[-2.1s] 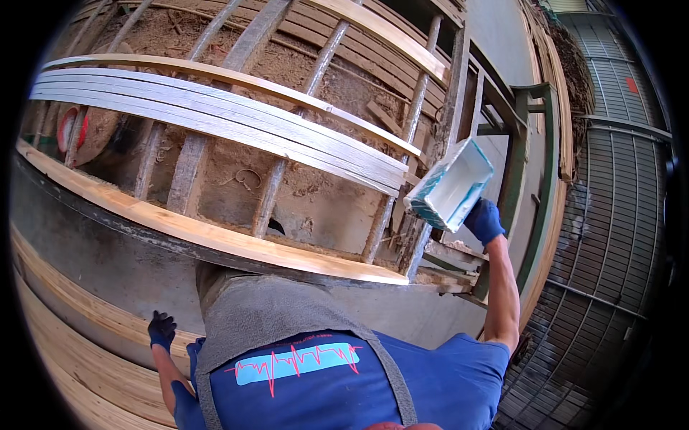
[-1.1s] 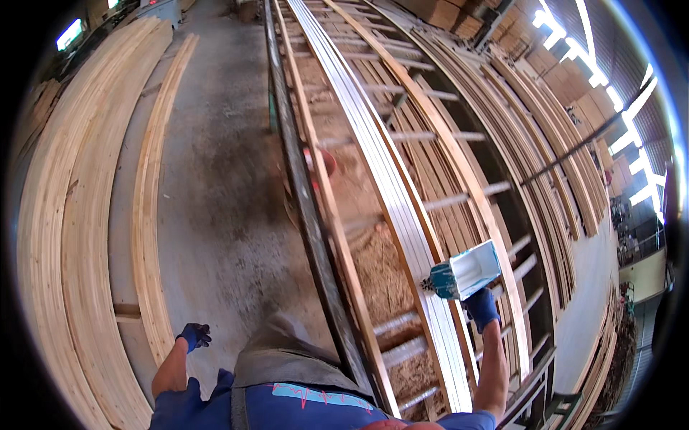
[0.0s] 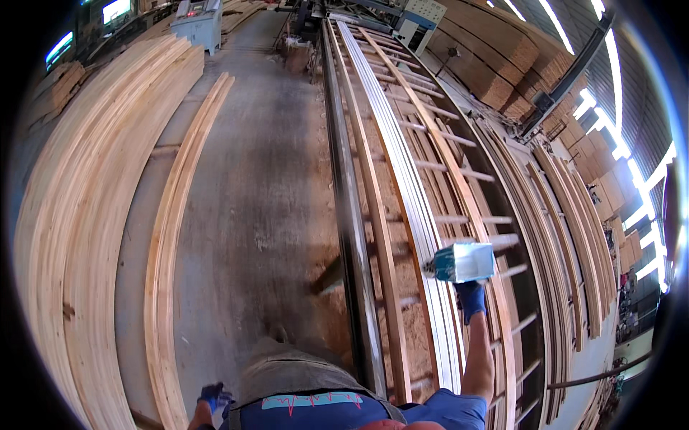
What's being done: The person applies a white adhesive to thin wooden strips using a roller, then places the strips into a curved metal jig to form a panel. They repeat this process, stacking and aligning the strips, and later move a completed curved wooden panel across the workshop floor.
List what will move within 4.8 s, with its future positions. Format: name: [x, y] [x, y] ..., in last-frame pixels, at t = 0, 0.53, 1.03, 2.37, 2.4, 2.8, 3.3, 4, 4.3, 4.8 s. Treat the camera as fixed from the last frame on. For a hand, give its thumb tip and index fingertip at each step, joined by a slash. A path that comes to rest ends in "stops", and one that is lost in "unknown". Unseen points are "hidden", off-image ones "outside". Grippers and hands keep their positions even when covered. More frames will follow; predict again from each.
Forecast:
teal and white glue applicator: [463, 262] [423, 120] [382, 70] [350, 21] [348, 20] [320, 9] [306, 36] stops
left hand: [217, 382]/[224, 386] [202, 238]/[206, 245] [229, 143]/[230, 149] [266, 55]/[266, 58] [267, 57]/[268, 59] [271, 52]/[272, 56] [257, 47]/[259, 49] [266, 43]/[266, 47] [302, 27]/[303, 28] [342, 25]/[342, 29]
right hand: [457, 278]/[457, 285] [420, 135]/[420, 141] [381, 79]/[382, 82] [347, 26]/[348, 28] [346, 24]/[348, 26] [319, 12]/[320, 12] [305, 39]/[306, 41] [302, 41]/[303, 44] [305, 47]/[304, 51] [297, 63]/[294, 66]

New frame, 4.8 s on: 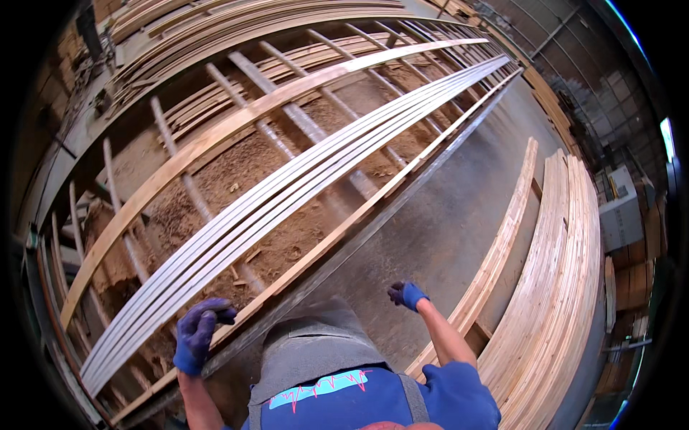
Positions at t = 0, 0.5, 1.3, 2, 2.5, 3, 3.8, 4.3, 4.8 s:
bundle of glue-coated wooden strips: [318, 170] [318, 170] [318, 170] [414, 105] [414, 96] [412, 75] [426, 84] [421, 81] [436, 90]
left hand: [212, 313]/[223, 305] [376, 174]/[376, 177] [400, 144]/[397, 146] [352, 141]/[345, 137] [353, 121]/[350, 123] [356, 100]/[345, 106] [358, 112]/[342, 124] [338, 112]/[331, 126] [360, 121]/[353, 138]
right hand: [389, 291]/[390, 294] [477, 257]/[475, 262] [460, 108]/[459, 110] [443, 100]/[438, 99] [450, 88]/[445, 96] [442, 72]/[426, 72] [441, 80]/[431, 85] [437, 74]/[428, 78] [449, 82]/[442, 87]

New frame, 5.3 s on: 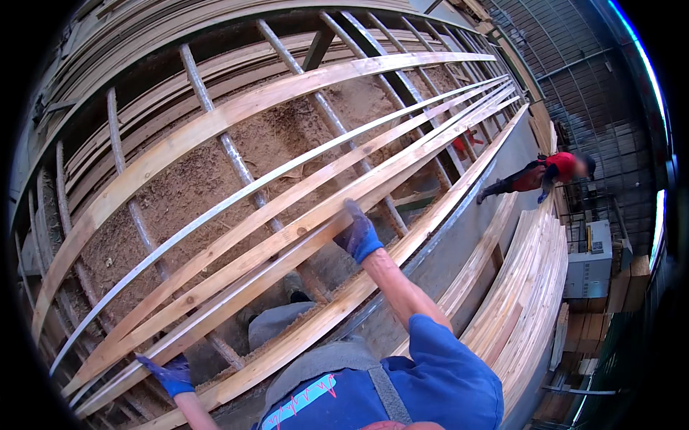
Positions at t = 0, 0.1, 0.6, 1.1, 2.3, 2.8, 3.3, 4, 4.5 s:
bundle of glue-coated wooden strips: [280, 231] [279, 235] [237, 253] [226, 258] [212, 304] [205, 308] [192, 330] [287, 217] [299, 193]
left hand: [138, 356]/[150, 338] [142, 354]/[155, 336] [148, 353]/[162, 339] [153, 353]/[175, 347] [170, 371]/[182, 357] [170, 369]/[179, 354] [179, 374]/[183, 360] [153, 357]/[160, 348] [139, 344]/[147, 332]
right hand: [350, 201]/[338, 200] [350, 206]/[339, 205] [316, 227]/[313, 205] [288, 231]/[283, 222] [292, 233]/[286, 230] [233, 208]/[225, 195] [225, 179]/[205, 162] [354, 261]/[364, 265] [365, 206]/[357, 209]

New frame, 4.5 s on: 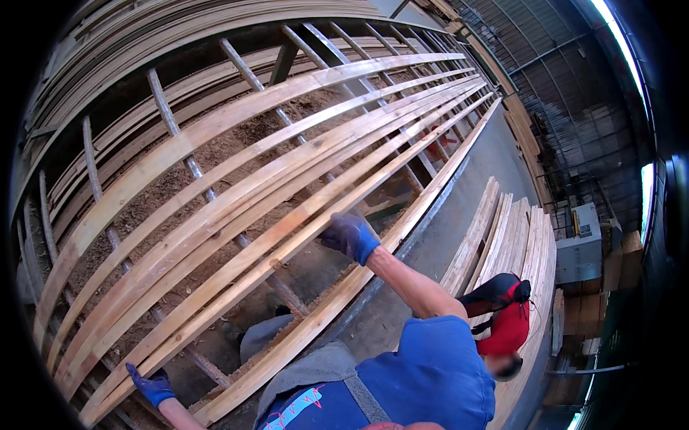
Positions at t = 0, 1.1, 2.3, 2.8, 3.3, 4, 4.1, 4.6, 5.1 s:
bundle of glue-coated wooden strips: [264, 204] [176, 285] hidden hidden hidden hidden hidden hidden hidden
left hand: [125, 363]/[133, 352] [138, 363]/[146, 353] outside outside [291, 398]/[282, 393] outside outside outside outside
right hand: [332, 214]/[325, 217] [310, 201]/[303, 202] [237, 152]/[227, 150] unknown

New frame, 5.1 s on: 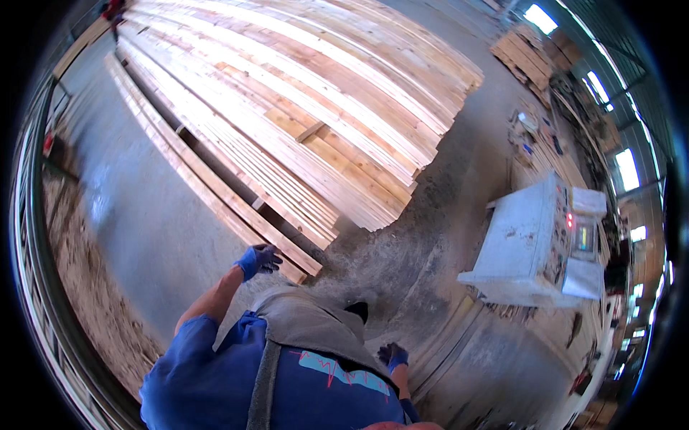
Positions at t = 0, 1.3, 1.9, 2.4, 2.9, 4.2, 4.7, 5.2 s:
bundle of bare wooden strips: hidden [326, 116] [322, 129] [327, 118] [300, 103] [311, 115] [310, 129] [285, 121]
left hand: [271, 248]/[277, 254] [391, 164]/[375, 178] [384, 165]/[375, 174] [395, 161]/[381, 174] [380, 163]/[368, 182] [347, 173]/[355, 178] [347, 167]/[360, 162] [343, 151]/[354, 148]
right hand: [391, 341]/[386, 342] [410, 168]/[405, 178] [397, 188]/[394, 198] [427, 157]/[427, 163] [419, 156]/[415, 166] [400, 165]/[406, 170] [407, 166]/[398, 173] [399, 165]/[387, 167]

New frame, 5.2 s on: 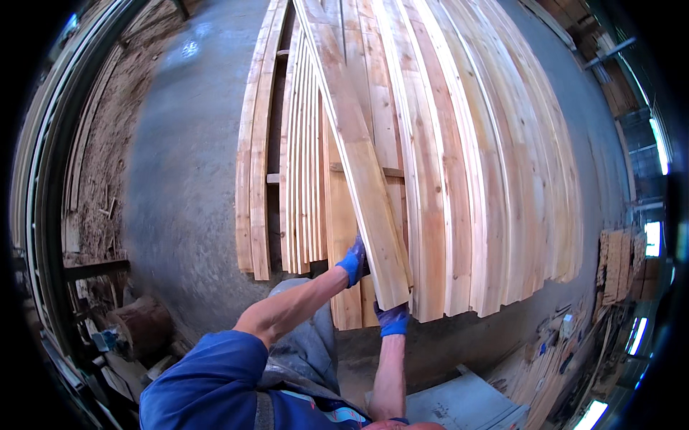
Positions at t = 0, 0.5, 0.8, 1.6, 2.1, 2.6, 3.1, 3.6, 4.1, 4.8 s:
bundle of bare wooden strips: [353, 140] [239, 167] [169, 196] [126, 127] [73, 154] [35, 185] [58, 221] [56, 242] [53, 240] [51, 278]
left hand: [367, 229]/[383, 237] [247, 272]/[261, 274] [189, 291]/[201, 295] [129, 336]/[141, 340] [54, 258]/[63, 260] [36, 276]/[42, 279] unknown
right hand: [407, 294]/[396, 284] [294, 318]/[294, 309] [335, 293]/[335, 287] [124, 150]/[124, 155] [67, 202]/[69, 187] [28, 212]/[29, 210] [28, 219]/[28, 215] [33, 218]/[34, 217] [33, 219]/[36, 215] [40, 247]/[44, 245]

